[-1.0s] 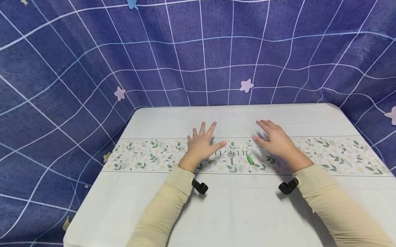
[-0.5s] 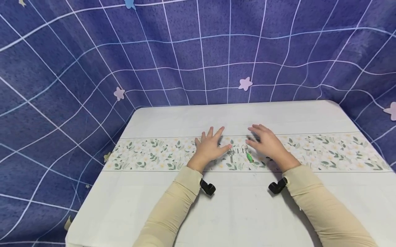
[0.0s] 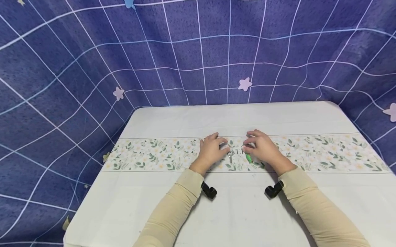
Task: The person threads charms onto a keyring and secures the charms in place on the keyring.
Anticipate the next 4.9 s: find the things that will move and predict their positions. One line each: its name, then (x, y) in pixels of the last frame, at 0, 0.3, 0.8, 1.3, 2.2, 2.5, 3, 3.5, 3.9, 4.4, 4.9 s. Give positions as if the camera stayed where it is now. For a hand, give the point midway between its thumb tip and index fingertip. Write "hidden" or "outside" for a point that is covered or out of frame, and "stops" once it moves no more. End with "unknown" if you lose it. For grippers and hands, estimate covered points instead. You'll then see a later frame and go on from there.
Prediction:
silver key on a keyring: (231, 155) (231, 155) (232, 154) (233, 154) (231, 150) (231, 150) (230, 147) stops
green charm with white pom-pom: (249, 158) (249, 158) (249, 158) (249, 157) (249, 154) (248, 153) (246, 150) (242, 148) (239, 148) (238, 148) (235, 149)
right hand: (239, 146) (240, 148) (241, 148) (242, 147) (241, 141) (242, 139) (240, 138) (236, 139) (235, 139) (233, 140) (231, 142)

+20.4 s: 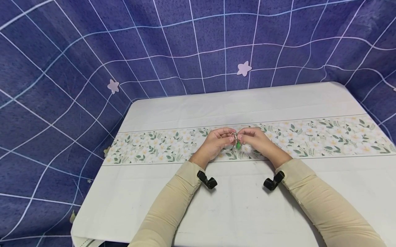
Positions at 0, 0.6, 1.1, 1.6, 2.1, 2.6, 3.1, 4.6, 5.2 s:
silver key on a keyring: (235, 139) (234, 139) (234, 139) (233, 139) (233, 139) (228, 141) (229, 141) (230, 147) (229, 151)
green charm with white pom-pom: (239, 145) (239, 147) (238, 147) (236, 145) (237, 144) (241, 144) (245, 143) (249, 147) (249, 148)
left hand: (230, 136) (229, 135) (227, 134) (227, 134) (226, 135) (222, 138) (224, 139) (225, 146) (221, 148)
right hand: (234, 138) (234, 139) (234, 136) (232, 145) (233, 147) (237, 147) (240, 146) (245, 150) (245, 151)

